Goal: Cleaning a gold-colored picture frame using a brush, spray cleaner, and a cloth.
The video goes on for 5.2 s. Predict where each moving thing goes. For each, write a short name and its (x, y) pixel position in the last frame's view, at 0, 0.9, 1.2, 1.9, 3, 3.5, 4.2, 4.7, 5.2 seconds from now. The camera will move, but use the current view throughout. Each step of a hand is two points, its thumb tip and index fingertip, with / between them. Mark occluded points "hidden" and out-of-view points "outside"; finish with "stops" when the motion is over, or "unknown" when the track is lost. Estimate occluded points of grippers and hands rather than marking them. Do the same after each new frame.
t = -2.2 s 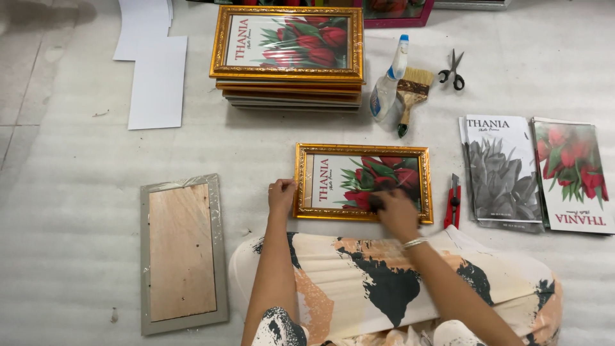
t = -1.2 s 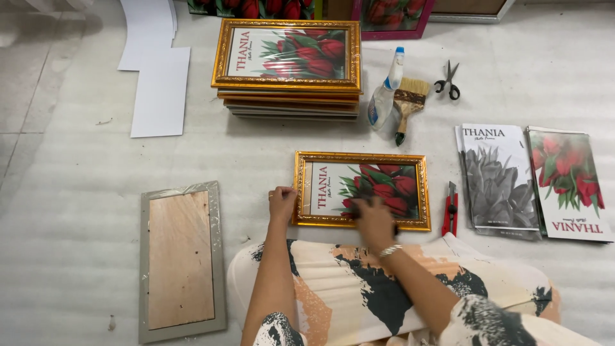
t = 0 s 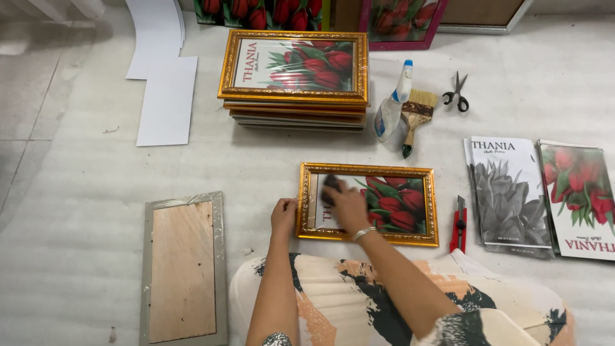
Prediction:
dark cleaning cloth: (331, 187) (313, 176) (401, 182) (316, 184) (387, 219) (322, 217) (315, 200) (339, 178) (361, 204)
left hand: (296, 202)/(297, 204) (300, 203)/(297, 205) (301, 205)/(298, 205) (301, 199)/(299, 204) (301, 201)/(297, 204) (298, 202)/(296, 204) (299, 200)/(270, 196) stops
right hand: (340, 207)/(325, 188) (323, 189)/(311, 178) (402, 202)/(390, 184) (326, 205)/(313, 188) (399, 234)/(389, 221) (326, 239)/(319, 223) (328, 213)/(313, 207) (346, 193)/(336, 183) (369, 214)/(356, 205)

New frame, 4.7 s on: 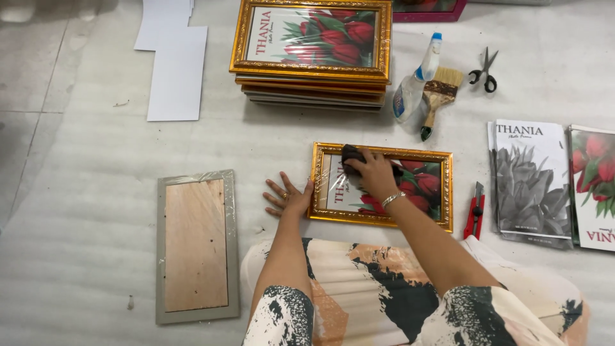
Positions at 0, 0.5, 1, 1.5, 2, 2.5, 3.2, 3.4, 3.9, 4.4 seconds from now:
dark cleaning cloth: (352, 158) (374, 185) (400, 205) (409, 164) (427, 158) (437, 201) (435, 201) (434, 161) (416, 200) (379, 199)
right hand: (359, 173)/(349, 162) (382, 195)/(368, 186) (396, 217)/(390, 205) (406, 181)/(405, 168) (424, 175)/(423, 165) (434, 211)/(434, 199) (435, 212)/(434, 201) (431, 176)/(432, 164) (423, 210)/(418, 197) (384, 215)/(377, 205)

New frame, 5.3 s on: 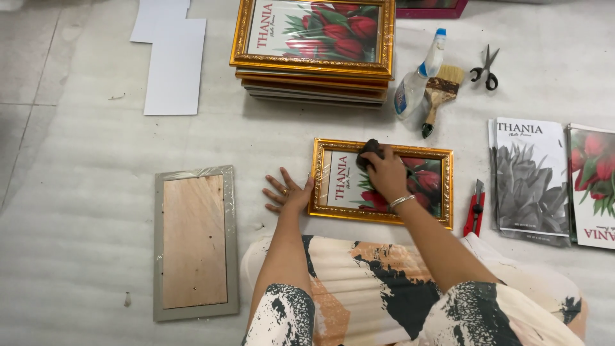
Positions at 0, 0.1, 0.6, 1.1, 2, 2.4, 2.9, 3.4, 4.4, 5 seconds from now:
dark cleaning cloth: (369, 153) (354, 165) (344, 151) (326, 172) (429, 167) (326, 172) (410, 182) (364, 188) (393, 198) (315, 183)
right hand: (368, 169)/(362, 156) (354, 180)/(348, 169) (344, 166)/(339, 156) (330, 184)/(324, 175) (410, 182)/(415, 164) (326, 189)/(322, 174) (397, 199)/(398, 183) (369, 205)/(359, 193) (398, 213)/(393, 205) (319, 202)/(313, 188)

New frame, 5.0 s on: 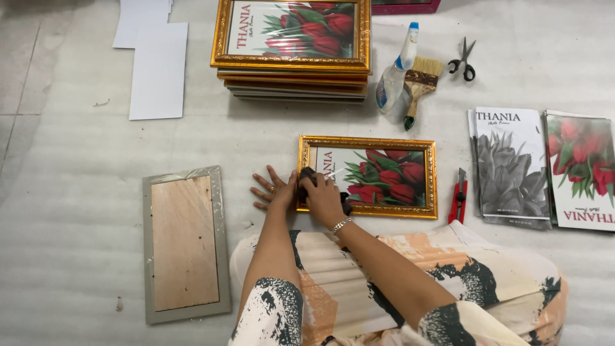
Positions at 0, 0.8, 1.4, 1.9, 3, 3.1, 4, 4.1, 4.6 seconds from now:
dark cleaning cloth: (307, 180) (335, 172) (417, 165) (311, 150) (348, 178) (343, 185) (322, 168) (319, 189) (322, 157)
left hand: (294, 170)/(267, 168) (295, 170)/(266, 169) (297, 171)/(268, 168) (296, 170)/(267, 169) (360, 180)/(346, 169) (364, 190)/(359, 175) (323, 171)/(328, 162) (319, 193)/(325, 184) (332, 158)/(340, 145)
right hand: (313, 199)/(306, 185) (332, 191)/(329, 176) (411, 178)/(407, 164) (313, 165)/(306, 153) (386, 197)/(385, 183) (415, 205)/(412, 193) (423, 194)/(433, 181) stops

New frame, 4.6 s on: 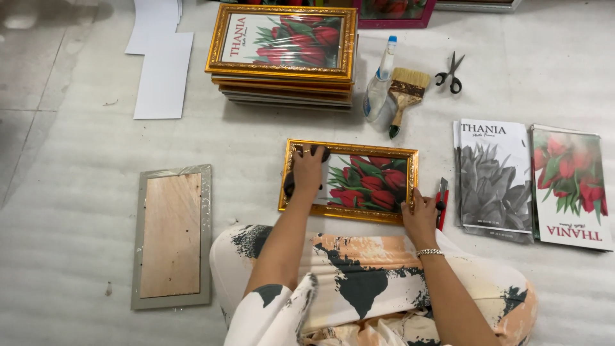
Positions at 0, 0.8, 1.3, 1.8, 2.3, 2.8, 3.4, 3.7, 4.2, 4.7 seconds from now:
dark cleaning cloth: (307, 162) (349, 176) (362, 166) (375, 201) (388, 204) (399, 169) (395, 183) (395, 180) (388, 163) (358, 200)
left hand: (316, 163)/(324, 152) (352, 184)/(365, 174) (361, 172)/(374, 166) (373, 208)/(385, 198) (390, 210)/(402, 195) (396, 171)/(404, 152) (394, 186)/(406, 180) (392, 184)/(407, 170) (382, 176)/(395, 169) (354, 206)/(372, 196)
right hand: (403, 204)/(415, 190) (401, 203)/(414, 190) (402, 202)/(414, 189) (405, 205)/(413, 188) (412, 198)/(411, 190) (414, 196)/(412, 191) (414, 195)/(412, 191) stops

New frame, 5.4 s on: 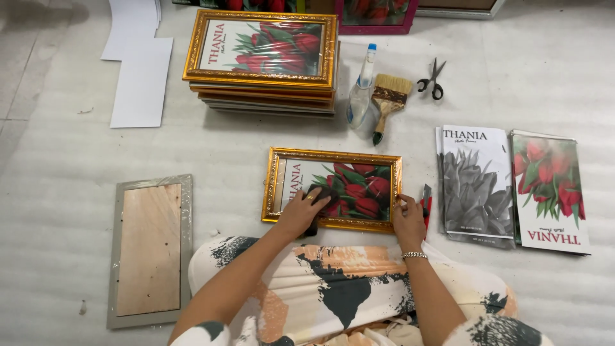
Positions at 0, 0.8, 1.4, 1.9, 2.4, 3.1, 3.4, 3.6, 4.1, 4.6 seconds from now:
dark cleaning cloth: (317, 202) (300, 187) (285, 206) (289, 190) (290, 172) (294, 185) (314, 179) (331, 213) (340, 188) (350, 164)
left hand: (312, 208)/(329, 197) (292, 193)/(307, 185) (275, 215)/(289, 204) (280, 199)/(292, 188) (283, 177)/(295, 171) (290, 189)/(297, 176) (313, 186)/(316, 168) (328, 223)/(337, 210) (341, 197)/(349, 183) (347, 176)/(355, 159)

